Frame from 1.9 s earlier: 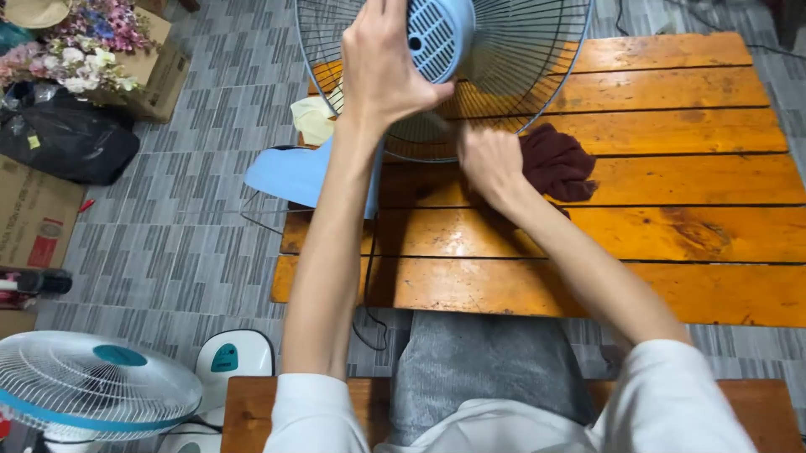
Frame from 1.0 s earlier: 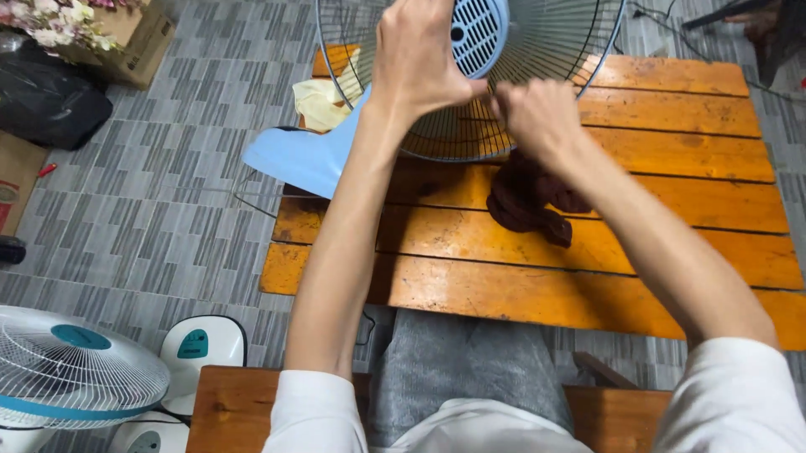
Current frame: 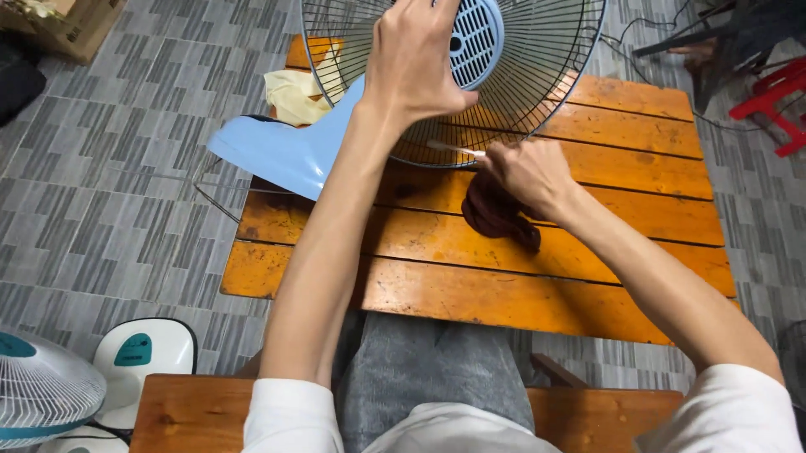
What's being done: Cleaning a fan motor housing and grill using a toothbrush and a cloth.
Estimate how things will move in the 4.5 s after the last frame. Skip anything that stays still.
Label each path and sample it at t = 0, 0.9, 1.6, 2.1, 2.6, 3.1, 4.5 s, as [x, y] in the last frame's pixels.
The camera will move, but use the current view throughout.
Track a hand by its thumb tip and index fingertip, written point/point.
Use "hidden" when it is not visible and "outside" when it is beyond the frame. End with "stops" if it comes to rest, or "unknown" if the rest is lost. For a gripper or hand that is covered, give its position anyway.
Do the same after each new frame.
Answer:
light blue table fan: [453, 35] [460, 45] [459, 32] [485, 21] [485, 21] [488, 22] [494, 26]
white and pink toothbrush: [466, 151] [513, 91] [518, 112] [526, 80] [529, 90] [530, 122] [534, 95]
left hand: [474, 87]/outside [475, 100]/outside [476, 97]/[473, 2] [477, 105]/[479, 2] [469, 116]/[480, 12] [478, 112]/[483, 13] [475, 123]/[484, 18]
right hand: [478, 158]/[502, 160] [513, 94]/[549, 96] [526, 120]/[557, 131] [536, 82]/[572, 75] [540, 93]/[589, 83] [538, 139]/[549, 154] [543, 123]/[524, 132]

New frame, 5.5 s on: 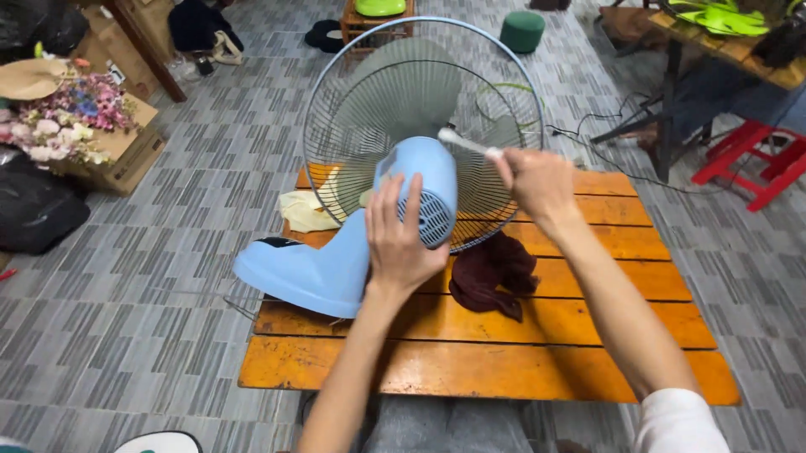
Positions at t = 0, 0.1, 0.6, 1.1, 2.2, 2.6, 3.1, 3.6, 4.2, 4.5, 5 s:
light blue table fan: [413, 164] [412, 167] [400, 167] [397, 167] [404, 169] [406, 169] [406, 166] [407, 166] [423, 167] [424, 175] [415, 180]
white and pink toothbrush: [479, 147] [475, 127] [433, 68] [467, 25] [454, 83] [484, 55] [463, 74] [457, 105] [575, 225] [577, 146] [582, 130]
left hand: [441, 232]/[420, 174] [443, 235]/[420, 181] [443, 223]/[416, 182] [443, 224]/[421, 183] [448, 232]/[427, 192] [448, 228]/[426, 186] [450, 228]/[428, 189] [447, 228]/[426, 187] [451, 228]/[422, 190] [460, 237]/[430, 195] [530, 305]/[515, 264]
right hand: [491, 157]/[502, 166] [491, 138]/[502, 138] [443, 72]/[485, 86] [490, 39]/[513, 54] [471, 95]/[497, 106] [506, 66]/[524, 71] [488, 84]/[506, 92] [476, 110]/[495, 117] [547, 228]/[546, 228] [522, 153]/[553, 139] [518, 138]/[553, 128]

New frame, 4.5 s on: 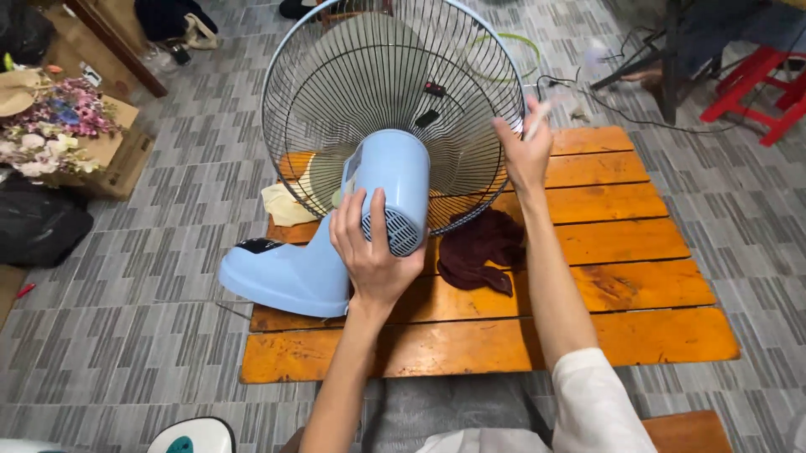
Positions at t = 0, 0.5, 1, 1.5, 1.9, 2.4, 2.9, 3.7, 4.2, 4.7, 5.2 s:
light blue table fan: [384, 161] [386, 162] [391, 164] [395, 164] [392, 166] [395, 170] [399, 180] [403, 184] [395, 187] stops
white and pink toothbrush: [549, 106] [553, 88] [560, 85] [559, 89] [568, 88] [587, 98] [612, 99] [615, 105] [614, 97] [614, 103] [613, 107]
maroon cloth: [480, 249] [479, 241] [440, 287] [276, 231] [307, 171] [307, 120] [328, 140] [308, 99] [340, 138] [340, 82] [379, 87]
left hand: [423, 225]/[379, 189] [514, 277]/[496, 237] [398, 281]/[402, 295] [256, 202]/[246, 179] [332, 179]/[329, 158] [322, 118]/[326, 118] [347, 153]/[362, 129] [340, 97]/[321, 60] [387, 153]/[387, 111] [376, 36]/outside [460, 117]/[487, 60]
right hand: [490, 121]/[524, 100] [485, 105]/[523, 89] [497, 100]/[531, 84] [498, 102]/[532, 83] [503, 102]/[525, 119] [516, 109]/[537, 135] [561, 95]/[565, 130] [559, 102]/[566, 138] [551, 98]/[563, 133] stops

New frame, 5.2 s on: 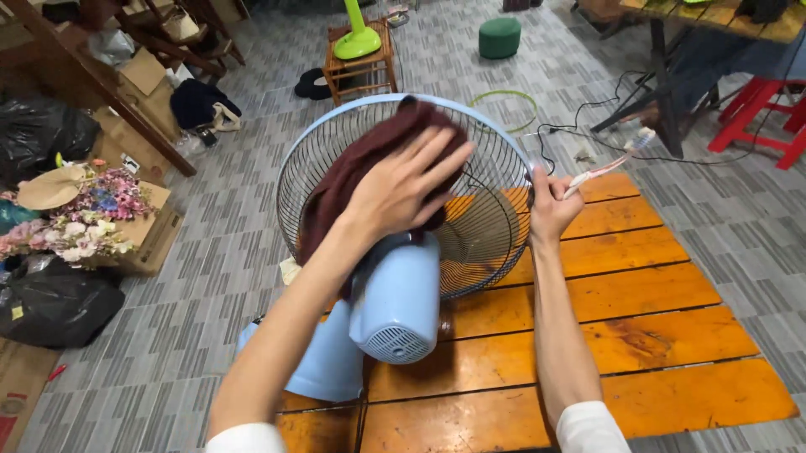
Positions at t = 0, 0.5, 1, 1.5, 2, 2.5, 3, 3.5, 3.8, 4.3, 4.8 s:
light blue table fan: [398, 258] [392, 249] [389, 244] [396, 239] [399, 240] [409, 237] [405, 234] [406, 244] [402, 242] stops
maroon cloth: [378, 174] [347, 165] [299, 237] [329, 248] [301, 230] [282, 212] [314, 194] [298, 192] [307, 189] [303, 163] [323, 173]
left hand: [454, 197]/[472, 149] [370, 144]/[363, 110] [312, 239]/[285, 221] [328, 243]/[324, 245] [323, 217]/[273, 192] [325, 212]/[300, 191] [350, 197]/[337, 177] [367, 202]/[297, 152] [383, 202]/[334, 157] [324, 149]/[315, 121] [387, 194]/[376, 152]

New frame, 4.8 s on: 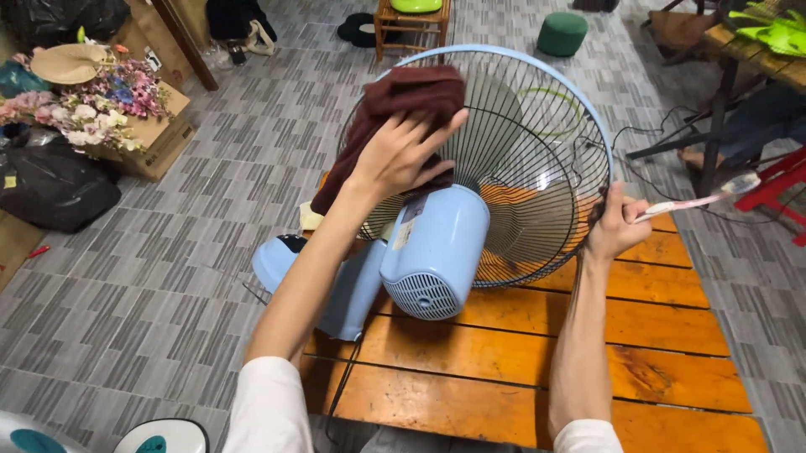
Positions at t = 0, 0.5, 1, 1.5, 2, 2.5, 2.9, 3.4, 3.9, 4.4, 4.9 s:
light blue table fan: [438, 216] [449, 218] [435, 212] [433, 236] [426, 236] [435, 221] stops
white and pink toothbrush: [690, 203] [694, 204] [693, 202] [693, 203] [695, 211] [696, 206] [698, 210] [679, 186] [481, 191] [434, 161] [453, 161]
maroon cloth: [401, 120] [413, 114] [375, 167] [419, 159] [429, 173] [342, 308] [373, 295] [345, 279] stops
left hand: [464, 162]/[472, 113] [443, 161]/[473, 125] [383, 194]/[375, 151] [418, 189]/[418, 172] [462, 167]/[454, 157] [321, 349]/[317, 319] [443, 349]/[447, 319] [374, 244]/[374, 226] [377, 234]/[376, 226] [378, 232]/[377, 221] [374, 228]/[377, 219]
right hand: [620, 184]/[627, 219] [627, 187]/[631, 221] [622, 183]/[628, 220] [625, 185]/[629, 220] [624, 190]/[627, 227] [626, 182]/[626, 220] [628, 182]/[630, 229] [626, 175]/[624, 212] [503, 200]/[526, 205] [450, 158]/[472, 139] [473, 154]/[500, 137]

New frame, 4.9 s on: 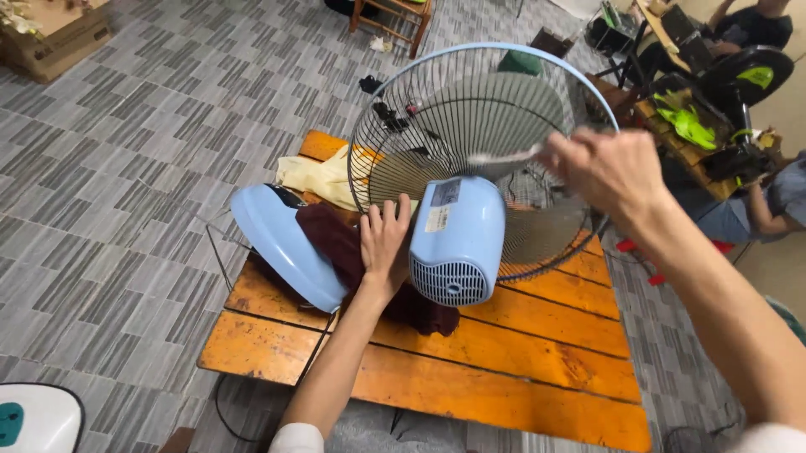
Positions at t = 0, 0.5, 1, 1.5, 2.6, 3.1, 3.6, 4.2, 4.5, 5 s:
light blue table fan: [456, 205] [456, 200] [458, 192] stops
white and pink toothbrush: [514, 157] [508, 138] [550, 139] [556, 131] [508, 116] [469, 107] [477, 148] [454, 116] [436, 109] [408, 101]
left hand: [391, 204]/[398, 196] [398, 204]/[400, 197] [399, 201]/[402, 189] [397, 204]/[400, 191] [394, 202]/[402, 191] [396, 199]/[400, 188] stops
right hand: [539, 156]/[566, 147] [537, 144]/[562, 147] [580, 150]/[598, 158] [572, 149]/[592, 160] [535, 120]/[568, 127] [490, 112]/[524, 112] [498, 140]/[537, 133] [477, 119]/[507, 106] [455, 110]/[489, 95] [423, 98]/[466, 91]

